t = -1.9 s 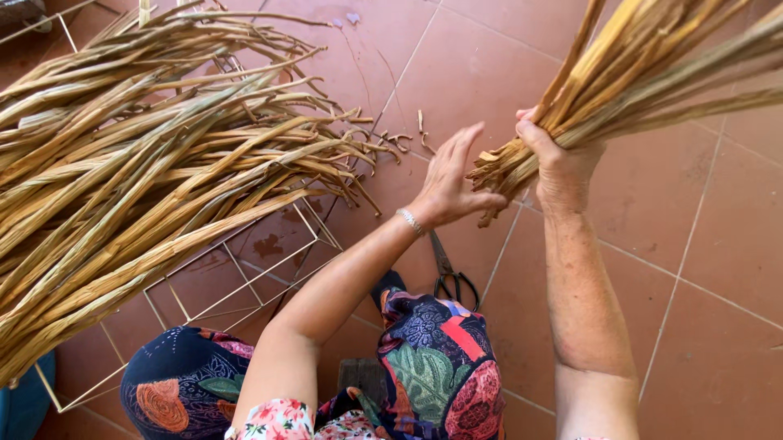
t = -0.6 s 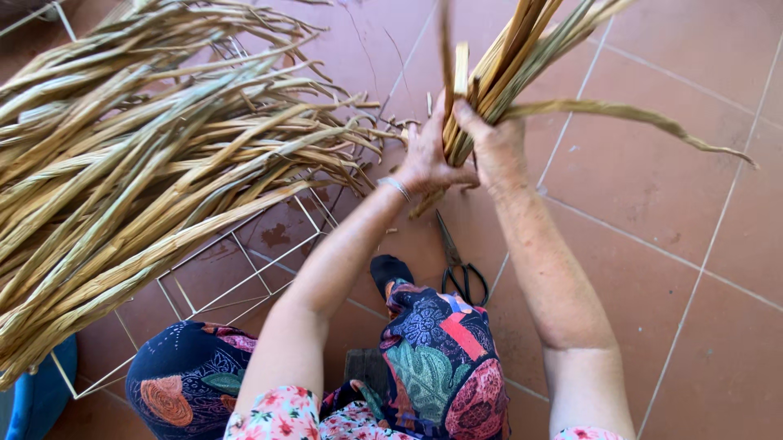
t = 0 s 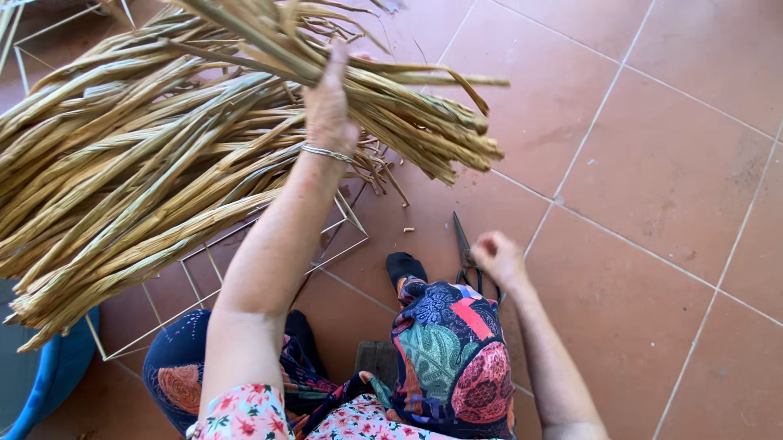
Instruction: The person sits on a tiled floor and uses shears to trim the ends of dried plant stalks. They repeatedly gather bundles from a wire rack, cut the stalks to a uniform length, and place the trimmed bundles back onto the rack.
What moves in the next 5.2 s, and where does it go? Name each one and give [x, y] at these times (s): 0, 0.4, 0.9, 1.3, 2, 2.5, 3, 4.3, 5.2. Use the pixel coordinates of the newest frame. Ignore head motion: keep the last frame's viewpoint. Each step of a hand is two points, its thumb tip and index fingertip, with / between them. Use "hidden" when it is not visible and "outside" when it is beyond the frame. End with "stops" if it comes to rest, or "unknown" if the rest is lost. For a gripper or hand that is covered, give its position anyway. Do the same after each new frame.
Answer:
large bundle of dried stalks: [349, 86] [163, 50] [124, 47] [151, 94] [144, 187] [147, 199] [165, 158] [211, 62] [270, 28]
black-handled shears: [469, 259] [461, 267] [517, 108] outside outside outside [586, 54] outside [525, 146]
small wire box rack: hidden hidden outside outside outside outside outside outside [502, 139]
left hand: [339, 45]/[342, 46] outside outside/[69, 10] [72, 60]/[85, 67] [32, 162]/[51, 171] [37, 174]/[53, 179] [76, 136]/[81, 144] [116, 21]/[120, 31] [313, 66]/[317, 20]
right hand: [475, 248]/[482, 241] [468, 304]/[472, 292] [533, 146]/[535, 127] [469, 2]/outside outside outside [600, 108]/[616, 85] [548, 53]/[564, 26] [518, 184]/[539, 148]

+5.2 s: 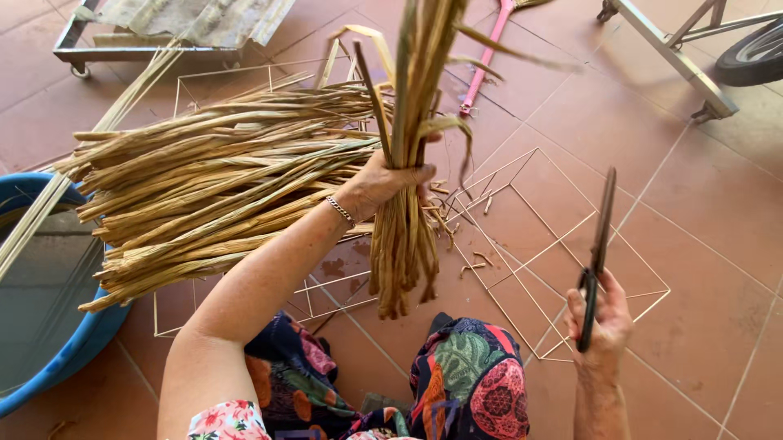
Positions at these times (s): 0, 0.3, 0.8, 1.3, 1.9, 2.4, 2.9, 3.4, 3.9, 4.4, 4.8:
large bundle of dried stalks: [407, 141] [423, 179] [449, 203] [442, 206] [445, 172] [463, 169] [536, 211] [627, 249] [669, 236] [579, 259] [575, 257]
black-handled shears: [596, 266] [553, 243] [615, 250] [669, 256] [656, 381] [559, 424] [604, 386] stops
left hand: [433, 172]/[440, 141] [444, 210]/[441, 209] [442, 255]/[453, 242] [420, 262]/[439, 244] [450, 221]/[447, 211] [486, 199]/[482, 195] [588, 186]/[571, 186] [624, 238]/[597, 183] [506, 229]/[509, 235] [480, 271]/[485, 274] [501, 268]/[495, 268]
right hand: [575, 297]/[594, 269] [567, 292]/[545, 238] [639, 287]/[588, 235] [677, 283]/[634, 239] [649, 369]/[638, 366] [537, 423]/[566, 433] [524, 324]/[581, 268] [591, 267]/[581, 252] [690, 223]/[672, 215] [573, 264]/[561, 245] [552, 270]/[541, 255]

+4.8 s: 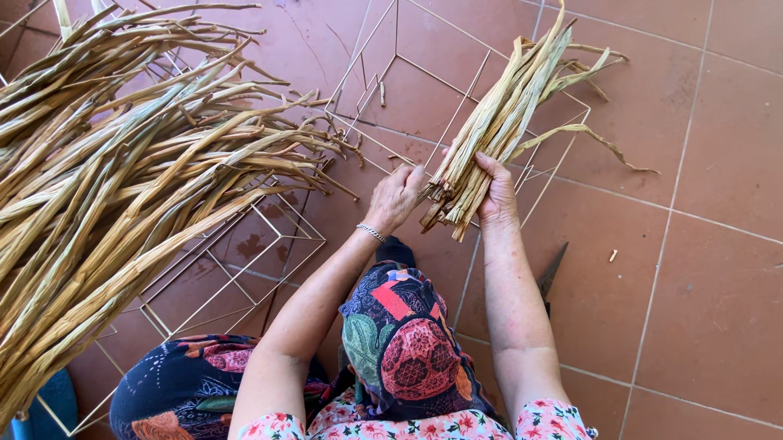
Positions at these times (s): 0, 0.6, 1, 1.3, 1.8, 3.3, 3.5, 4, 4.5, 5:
large bundle of dried stalks: [499, 128] [496, 130] [496, 131] [496, 128] [496, 123] [521, 102] [517, 48] [484, 122] [487, 123] [505, 112]
small wire box rack: [455, 108] [455, 108] [455, 108] [455, 108] [455, 108] [455, 108] [455, 108] [455, 108] [455, 108] [493, 105]
left hand: [425, 176]/[421, 175] [434, 166]/[429, 148] [424, 197]/[421, 177] [431, 185]/[422, 162] [438, 185]/[426, 173] [492, 181]/[485, 153] [499, 145]/[492, 108] [427, 199]/[420, 193] [406, 171]/[393, 149] [432, 158]/[418, 125]
right hand: [478, 156]/[463, 141] [478, 153]/[473, 145] [481, 157]/[479, 146] [473, 164]/[477, 155] [470, 169]/[476, 159] [560, 79]/[575, 69] [582, 2]/outside [477, 148]/[483, 144] [542, 192]/[578, 182] [543, 206]/[529, 199]

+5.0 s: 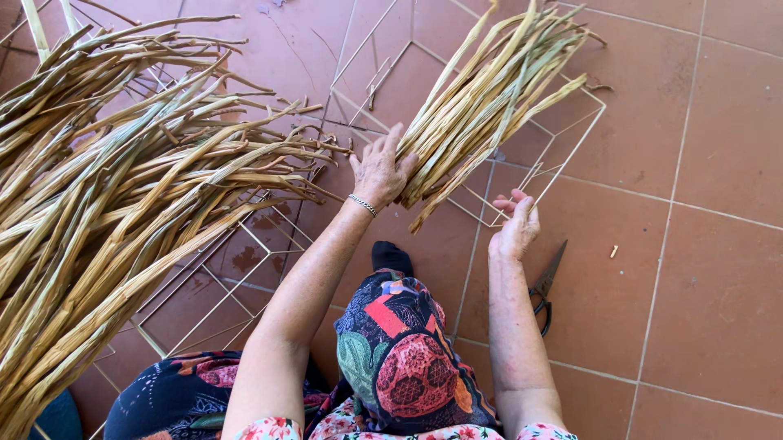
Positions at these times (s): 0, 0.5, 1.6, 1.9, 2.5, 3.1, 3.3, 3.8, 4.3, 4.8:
black-handled shears: [543, 287] [543, 287] [525, 307] [508, 329] [411, 317] [225, 306] [264, 293] [316, 265] [340, 247] [373, 233]
small wire box rack: [465, 104] [502, 95] [467, 117] stops
left hand: [414, 159]/[398, 125] [393, 163]/[396, 160] [167, 165]/[167, 160] [164, 212]/[157, 211] [193, 200]/[188, 197] [220, 234]/[219, 230] [230, 241]/[225, 239] [234, 192]/[222, 186] [213, 205]/[210, 199] [235, 227]/[233, 224]
right hand: [532, 199]/[518, 192] [525, 178]/[514, 173] [513, 313]/[532, 302] [510, 302]/[545, 285] [459, 276]/[468, 241] [307, 290]/[299, 252] [326, 275]/[320, 249] [360, 266]/[358, 234] [386, 244]/[354, 231] [395, 226]/[376, 222]

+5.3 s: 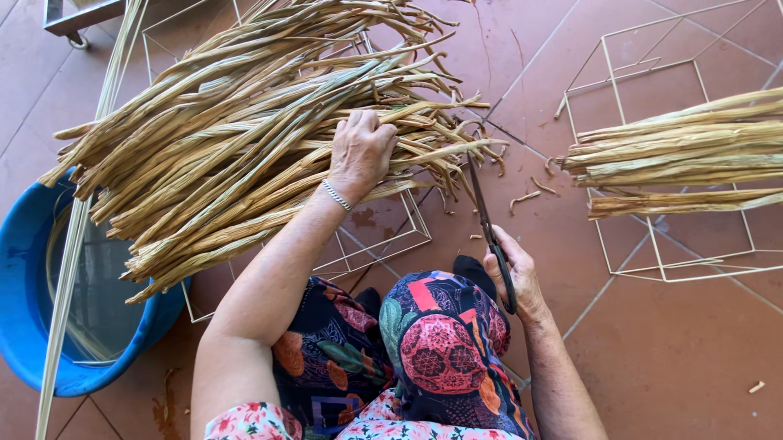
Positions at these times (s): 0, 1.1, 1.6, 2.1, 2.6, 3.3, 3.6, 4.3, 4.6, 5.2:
black-handled shears: [488, 232] [480, 207] [496, 211] [529, 201] [523, 229] [483, 232] [485, 238] [531, 269] [526, 256] [522, 224]
left hand: [398, 141]/[393, 135] [393, 133]/[384, 124] [379, 125]/[378, 120] [380, 140]/[377, 133] [372, 135]/[367, 129] [405, 193]/[404, 167] [394, 183]/[405, 162] [291, 165]/[269, 125] [312, 146]/[289, 113] [316, 143]/[314, 127]
right hand: [484, 256]/[491, 224] [466, 227]/[475, 204] [505, 229]/[488, 205] [541, 216]/[513, 196] [519, 248]/[510, 231] [473, 261]/[501, 228] [474, 259]/[493, 241] [520, 282]/[532, 266] [516, 272]/[527, 253] [519, 254]/[519, 216]

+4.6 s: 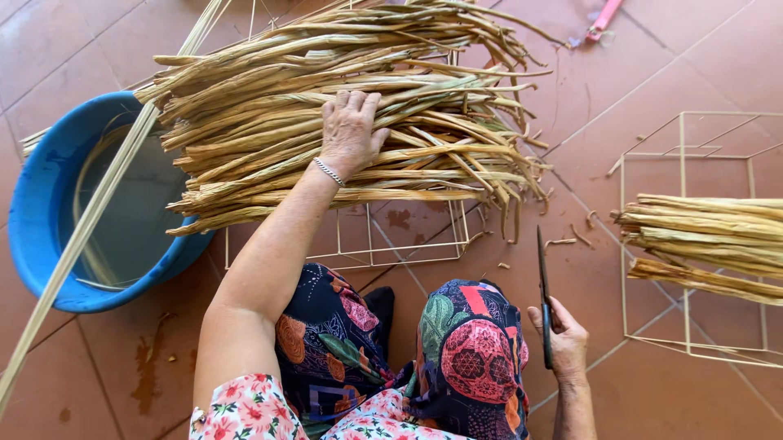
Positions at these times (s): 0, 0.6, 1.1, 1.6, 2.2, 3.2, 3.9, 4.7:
black-handled shears: [544, 299] [566, 266] [576, 203] [553, 218] [534, 154] [502, 197] [545, 177] [570, 246]
small bunch of dried stalks: hidden [399, 118] [403, 140] [382, 83] [389, 113] [328, 80] [343, 75] [440, 147]
left hand: [387, 134]/[378, 97] [400, 132]/[401, 117] [396, 153]/[403, 128] [379, 116]/[378, 104] [379, 139]/[381, 129] [328, 105]/[331, 92] [343, 106]/[344, 101] [413, 198]/[413, 139]
right hand: [532, 312]/[545, 297] [559, 293]/[561, 258] [575, 225]/[560, 196] [562, 239]/[541, 209] [547, 157]/[511, 151] [549, 201]/[479, 202] [556, 189]/[520, 171] [557, 251]/[550, 245]

